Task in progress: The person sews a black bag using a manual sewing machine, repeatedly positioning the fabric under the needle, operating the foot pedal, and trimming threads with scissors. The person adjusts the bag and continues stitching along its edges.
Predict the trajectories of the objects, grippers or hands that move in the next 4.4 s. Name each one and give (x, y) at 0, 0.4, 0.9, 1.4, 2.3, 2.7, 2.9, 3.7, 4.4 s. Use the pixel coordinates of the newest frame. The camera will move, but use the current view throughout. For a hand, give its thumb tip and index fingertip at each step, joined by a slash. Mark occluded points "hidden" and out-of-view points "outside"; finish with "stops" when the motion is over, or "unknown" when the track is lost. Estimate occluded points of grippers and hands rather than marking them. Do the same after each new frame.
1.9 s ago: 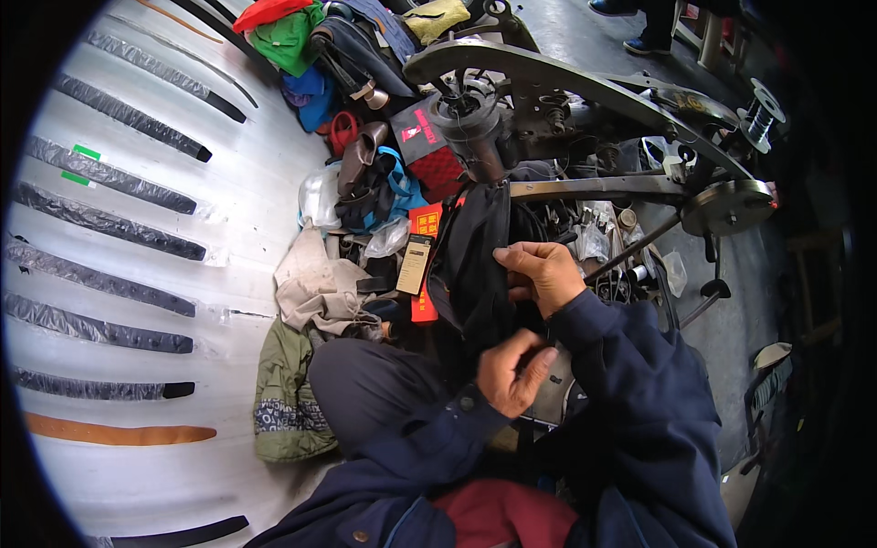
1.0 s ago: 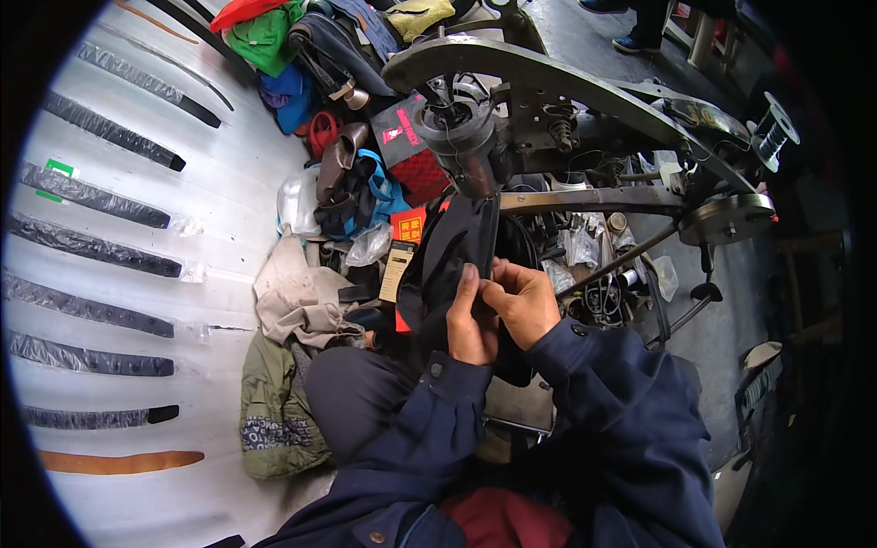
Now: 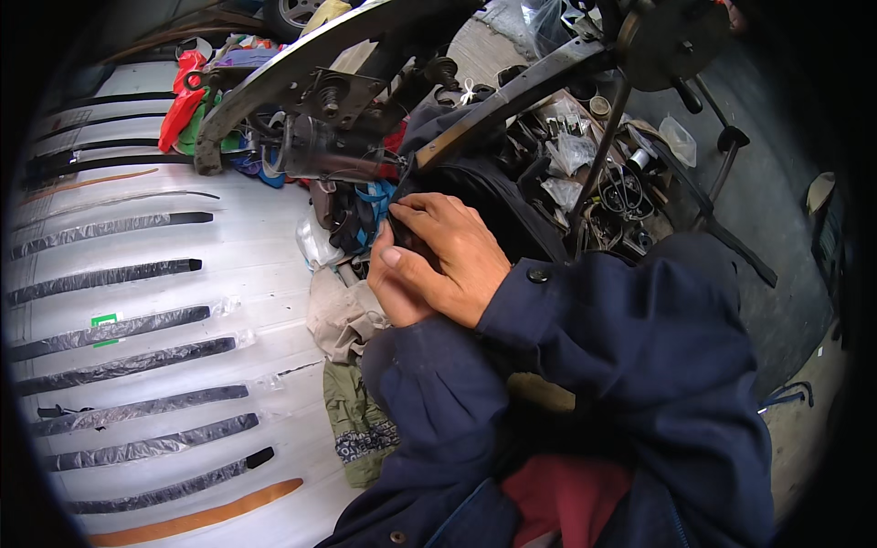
black bag: (480, 205) (478, 199) (432, 237) (431, 235) (423, 242) (414, 236) (418, 233) stops
sewing machine crank wheel: (674, 41) (674, 41) (674, 41) (674, 41) (695, 40) (679, 40) (684, 40) (699, 42) (694, 43)
left hand: (373, 228)/(404, 203) (395, 236)/(419, 214) (447, 224)/(451, 193) (453, 219)/(457, 186) (443, 228)/(459, 220) (440, 231)/(455, 215) (441, 230)/(457, 203) (443, 219)/(461, 190) unknown
right hand: (397, 257)/(404, 208) (412, 236)/(416, 201) (471, 161)/(448, 122) (446, 124)/(446, 115) (689, 92)/(700, 99) (667, 94)/(673, 106) (711, 44)/(708, 39) (695, 97)/(703, 107) (720, 48)/(725, 61)

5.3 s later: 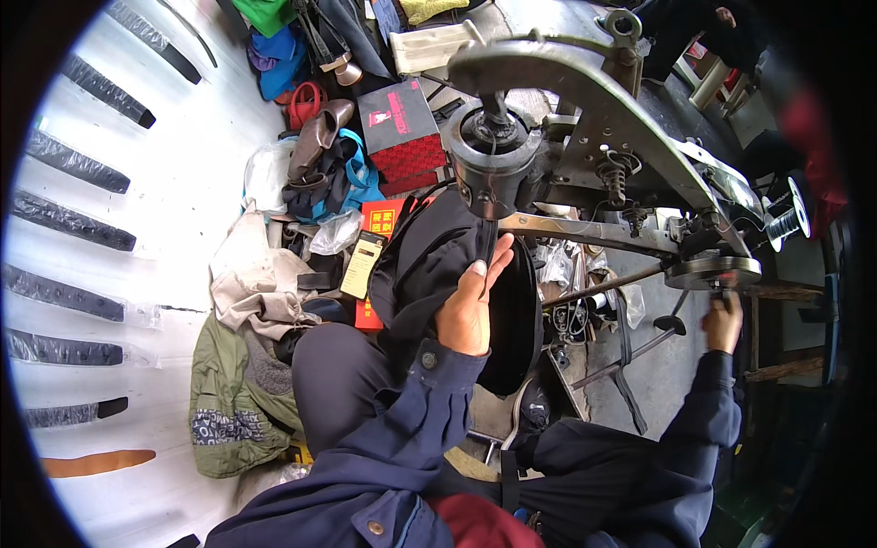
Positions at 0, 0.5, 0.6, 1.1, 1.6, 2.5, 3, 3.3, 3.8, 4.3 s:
black bag: (449, 274) (451, 273) (452, 275) (501, 308) (515, 299) (446, 267) stops
left hand: (479, 268)/(503, 253) (480, 266)/(501, 241) (480, 265)/(501, 241) (466, 253)/(478, 241) (454, 239)/(457, 227) (493, 265)/(505, 246) (488, 263)/(503, 243) (486, 260)/(503, 241) stops
right hand: (713, 287)/(711, 287) (684, 291)/(683, 294) (680, 293)/(677, 298) (659, 295)/(665, 283) (656, 287)/(661, 279) (748, 289)/(749, 279) (724, 284)/(722, 286) (676, 293)/(676, 296) (675, 293)/(677, 300) (693, 292)/(690, 296)

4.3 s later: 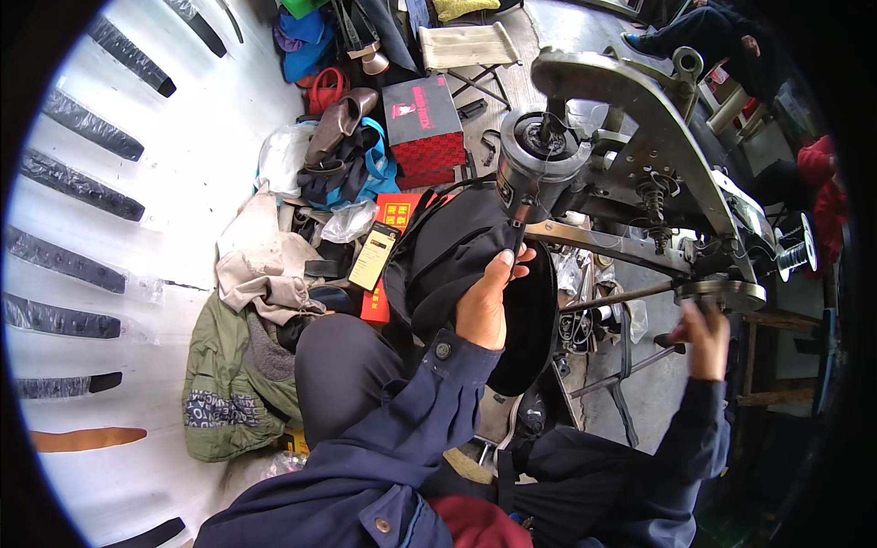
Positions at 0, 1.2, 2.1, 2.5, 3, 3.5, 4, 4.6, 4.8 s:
black bag: (466, 267) (462, 262) (461, 266) (459, 263) (459, 262) (460, 265) (461, 262) (464, 274) (473, 292)
left hand: (504, 257)/(521, 248) (504, 246)/(522, 244) (508, 243)/(522, 244) (507, 240)/(521, 244) (505, 238)/(518, 242) (503, 237)/(516, 242) (490, 247)/(517, 246) (472, 335)/(472, 339) (463, 294)/(456, 290)
right hand: (698, 312)/(695, 316) (680, 312)/(680, 320) (678, 313)/(678, 319) (704, 312)/(702, 318) (732, 318)/(731, 312) (626, 304)/(613, 306) (516, 241)/(505, 244) (492, 255)/(487, 257) (480, 263)/(476, 262)

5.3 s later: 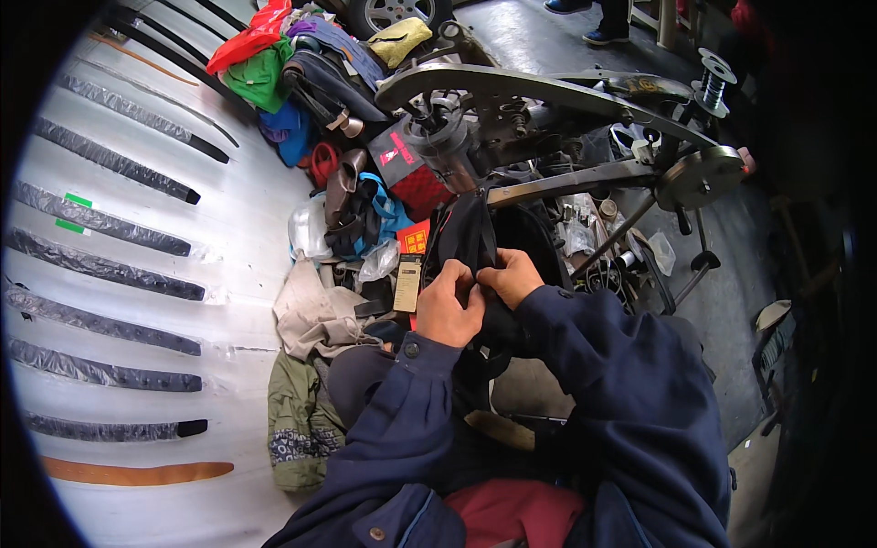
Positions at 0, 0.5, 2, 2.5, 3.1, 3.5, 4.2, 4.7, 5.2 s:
black bag: (477, 258) (470, 258) (468, 256) (466, 252) (463, 257) (463, 257) (455, 250) (507, 250) (467, 249)
left hand: (478, 286)/(467, 282) (484, 293)/(475, 289) (488, 300)/(478, 296) (493, 300)/(483, 299) (519, 322)/(511, 325) (475, 276)/(515, 248) (473, 254)/(486, 252) (436, 231)/(449, 229) (463, 247)/(462, 229)
right hand: (478, 274)/(472, 266) (501, 260)/(502, 262) (499, 257)/(502, 258) (497, 259)/(501, 264) (494, 260)/(502, 265) (497, 264)/(501, 267) (500, 261)/(500, 259) (486, 236)/(482, 220) (508, 230)/(504, 212)

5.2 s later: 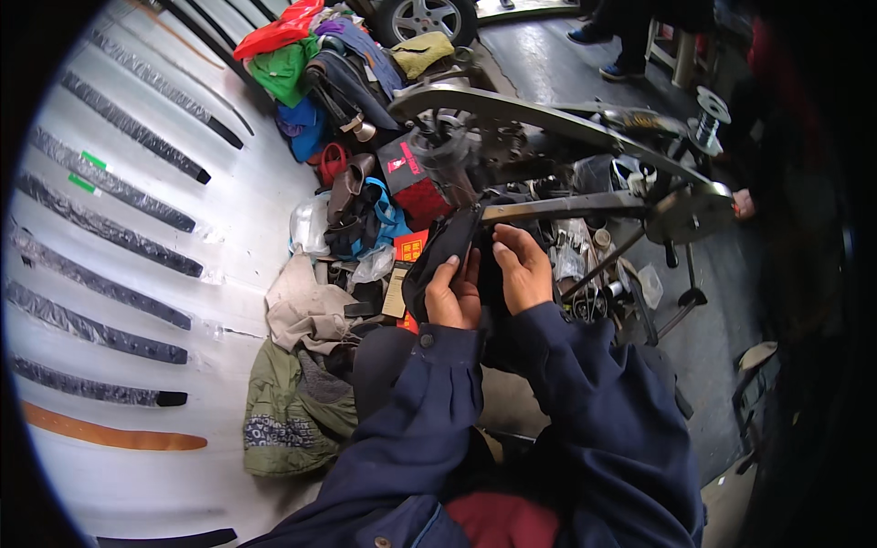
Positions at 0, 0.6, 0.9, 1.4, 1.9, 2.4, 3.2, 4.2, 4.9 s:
left hand: (455, 258)/(456, 241) (477, 263)/(477, 251) (476, 261)/(478, 247) (466, 263)/(468, 246) (468, 263)/(467, 245) (474, 259)/(479, 246) (470, 259)/(475, 247) (462, 266)/(467, 253) (467, 264)/(466, 251)
right hand: (499, 247)/(498, 230) (513, 221)/(520, 205) (521, 210)/(533, 201) (516, 210)/(524, 205) (555, 226)/(557, 218) (517, 211)/(527, 198) (516, 211)/(522, 205) (667, 262)/(686, 263) (668, 268)/(685, 262)

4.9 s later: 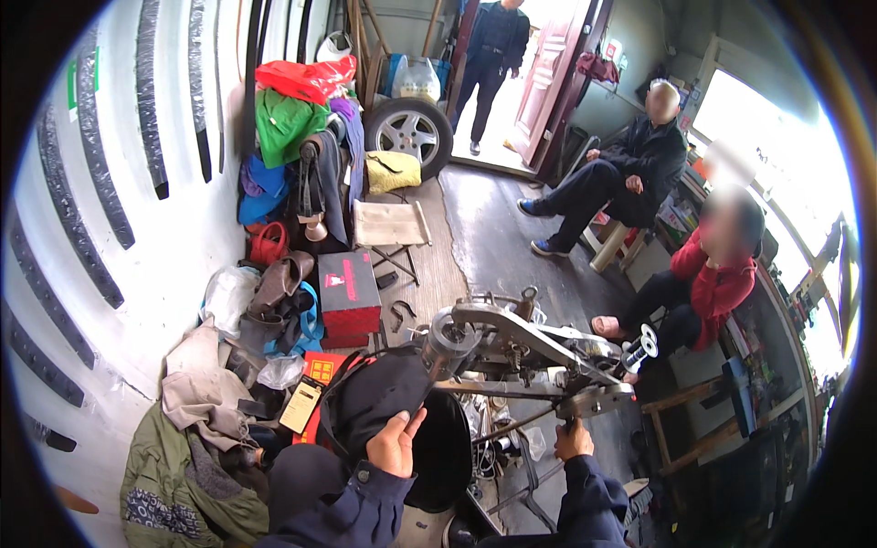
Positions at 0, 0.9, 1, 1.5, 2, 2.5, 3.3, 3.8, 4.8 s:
right hand: (557, 430)/(571, 426) (558, 428)/(567, 425) (559, 427)/(566, 428) (558, 420)/(557, 426) (599, 420)/(601, 420) (602, 417)/(600, 419) (629, 402)/(625, 406) (617, 410)/(615, 413) (568, 425)/(569, 427)

